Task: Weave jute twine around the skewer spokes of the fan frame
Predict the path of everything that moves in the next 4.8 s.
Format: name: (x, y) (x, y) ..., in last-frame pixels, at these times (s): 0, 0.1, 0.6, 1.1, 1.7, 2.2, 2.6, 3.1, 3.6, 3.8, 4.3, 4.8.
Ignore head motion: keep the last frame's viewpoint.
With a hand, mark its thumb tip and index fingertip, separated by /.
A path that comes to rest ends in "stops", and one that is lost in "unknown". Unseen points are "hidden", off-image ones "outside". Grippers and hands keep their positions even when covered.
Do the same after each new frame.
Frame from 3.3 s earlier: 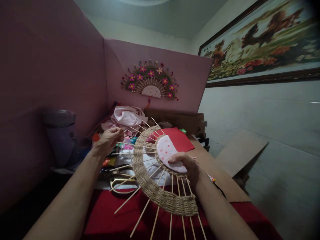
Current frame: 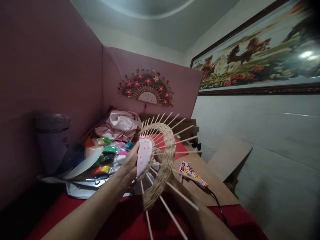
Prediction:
woven skewer fan frame: (156, 157) (152, 153) (139, 135) (135, 133) (130, 132) (129, 131) (130, 132) (129, 133) (130, 133) (130, 133) (134, 134) (139, 135)
jute twine strand: hidden hidden (159, 157) (156, 157) (157, 155) (160, 150) (155, 154) (154, 155) (155, 153) (154, 156) (154, 161) (158, 160)
left hand: (143, 141)/(151, 144) (141, 140)/(149, 142) (127, 133)/(130, 130) (129, 136)/(129, 130) (125, 134)/(125, 130) (125, 134)/(124, 131) (127, 135)/(127, 133) (125, 137)/(125, 132) (125, 135)/(126, 132) (123, 134)/(125, 132) (128, 135)/(131, 131) (134, 138)/(137, 136)

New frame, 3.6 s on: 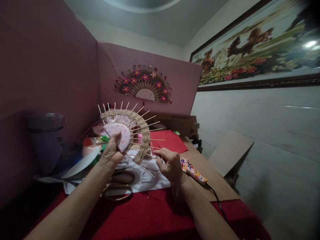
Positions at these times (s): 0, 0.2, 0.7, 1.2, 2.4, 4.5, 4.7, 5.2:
woven skewer fan frame: (127, 131) (126, 131) (131, 132) (136, 133) (120, 125) (130, 135) (134, 134) (134, 134)
jute twine strand: (152, 151) (151, 153) (152, 158) (156, 157) (152, 151) (155, 149) stops
left hand: (122, 133)/(123, 130) (120, 132)/(122, 130) (125, 133)/(128, 129) (131, 136)/(134, 133) (125, 132)/(127, 129) (125, 135)/(127, 134) (130, 136)/(132, 135) unknown
right hand: (157, 156)/(152, 154) (159, 151)/(151, 158) (152, 156)/(148, 160) (154, 152)/(154, 159) (154, 158)/(150, 154) (162, 147)/(161, 148) (161, 148)/(161, 151) (164, 146)/(165, 150)

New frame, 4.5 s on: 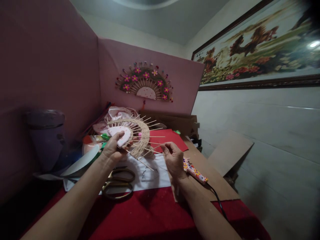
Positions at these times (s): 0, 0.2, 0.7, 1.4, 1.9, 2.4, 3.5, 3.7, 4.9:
woven skewer fan frame: (131, 133) (135, 132) (135, 132) (135, 132) (141, 138) (138, 137) (144, 143) (145, 144) (143, 117)
jute twine strand: (156, 147) (158, 148) (157, 149) (159, 150) (162, 148) (161, 148) (166, 147) (168, 147) hidden

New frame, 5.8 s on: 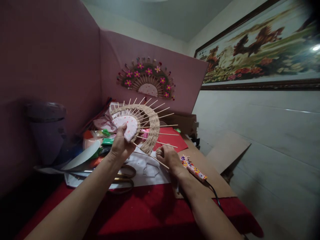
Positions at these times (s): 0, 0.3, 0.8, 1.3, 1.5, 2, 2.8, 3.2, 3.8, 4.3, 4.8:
jute twine strand: (154, 156) (152, 155) (152, 156) (155, 154) (156, 153) (156, 154) (155, 157) (156, 157) (156, 156) (159, 154) (160, 148)

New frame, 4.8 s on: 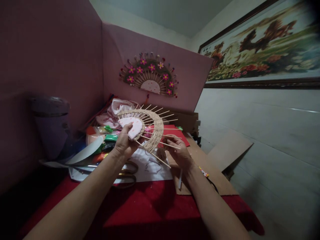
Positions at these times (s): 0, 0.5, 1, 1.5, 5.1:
woven skewer fan frame: (143, 127) (142, 124) (141, 123) (137, 120) (155, 157)
jute twine strand: (162, 145) (171, 151) (162, 163) (159, 159) (140, 128)
left hand: (134, 124)/(139, 122) (132, 123)/(138, 120) (131, 122)/(137, 119) (127, 119)/(132, 114) (145, 133)/(145, 133)
right hand: (169, 139)/(167, 136) (187, 133)/(182, 142) (158, 154)/(158, 151) (159, 148)/(161, 142) (169, 138)/(166, 140)

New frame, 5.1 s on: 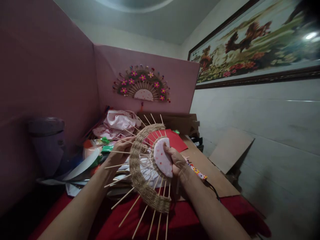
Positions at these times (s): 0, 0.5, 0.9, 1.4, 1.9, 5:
woven skewer fan frame: (151, 164) (154, 162) (156, 161) (158, 159) (161, 156) (168, 146)
jute twine strand: (133, 137) (135, 138) (136, 138) (137, 140) (136, 137) (143, 153)
left hand: (138, 142)/(138, 141) (139, 141)/(140, 140) (138, 141)/(140, 139) (130, 138)/(138, 141) (132, 138)/(133, 139) (133, 136)/(149, 146)

